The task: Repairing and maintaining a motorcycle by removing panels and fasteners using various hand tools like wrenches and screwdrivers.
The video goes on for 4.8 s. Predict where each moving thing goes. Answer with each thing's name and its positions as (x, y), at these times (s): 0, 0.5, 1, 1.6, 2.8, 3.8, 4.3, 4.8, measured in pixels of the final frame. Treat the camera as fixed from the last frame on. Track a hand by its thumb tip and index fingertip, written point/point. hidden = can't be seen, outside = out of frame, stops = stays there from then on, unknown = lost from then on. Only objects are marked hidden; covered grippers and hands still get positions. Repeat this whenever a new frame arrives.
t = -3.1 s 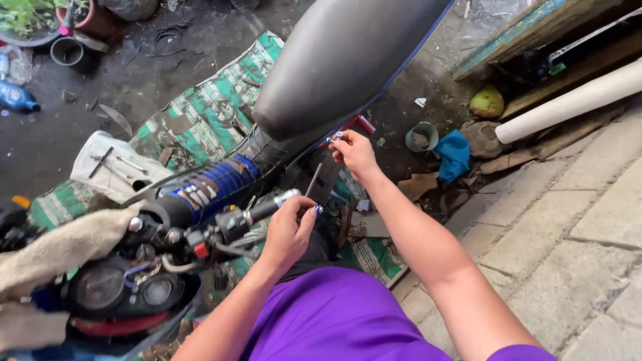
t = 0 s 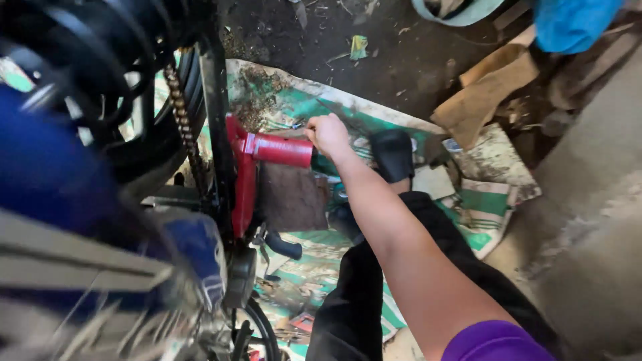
blue-headed bolt: (298, 125) hidden hidden outside hidden hidden hidden hidden
right hand: (307, 133)/(308, 130) (292, 128)/(303, 128) (350, 183)/(358, 182) outside unknown

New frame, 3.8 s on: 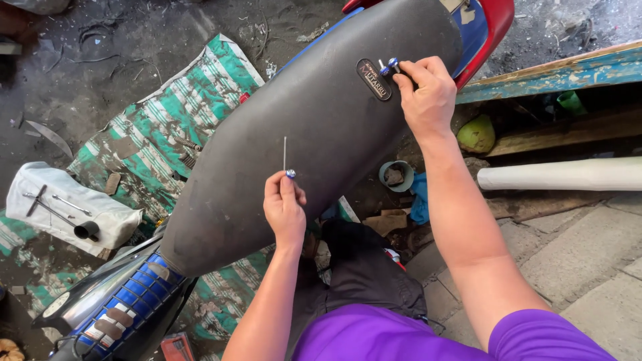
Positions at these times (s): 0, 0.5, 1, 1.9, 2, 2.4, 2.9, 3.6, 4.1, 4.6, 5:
metal hex key: (285, 154) (266, 180) (201, 276) (196, 355) outside outside outside outside outside outside outside
blue-headed bolt: (291, 173) (291, 198) (227, 283) outside outside outside outside outside (256, 359) outside outside
left hand: (285, 178)/(292, 177) (287, 202)/(284, 195) (225, 287)/(221, 283) outside outside outside outside outside outside outside outside
right hand: (398, 73)/(402, 63) (391, 135)/(373, 126) (229, 209)/(228, 217) (242, 336)/(241, 339) outside outside (267, 360)/(263, 354) (263, 346)/(258, 339) (268, 342)/(264, 336) (265, 343)/(260, 336) (264, 342)/(259, 335)

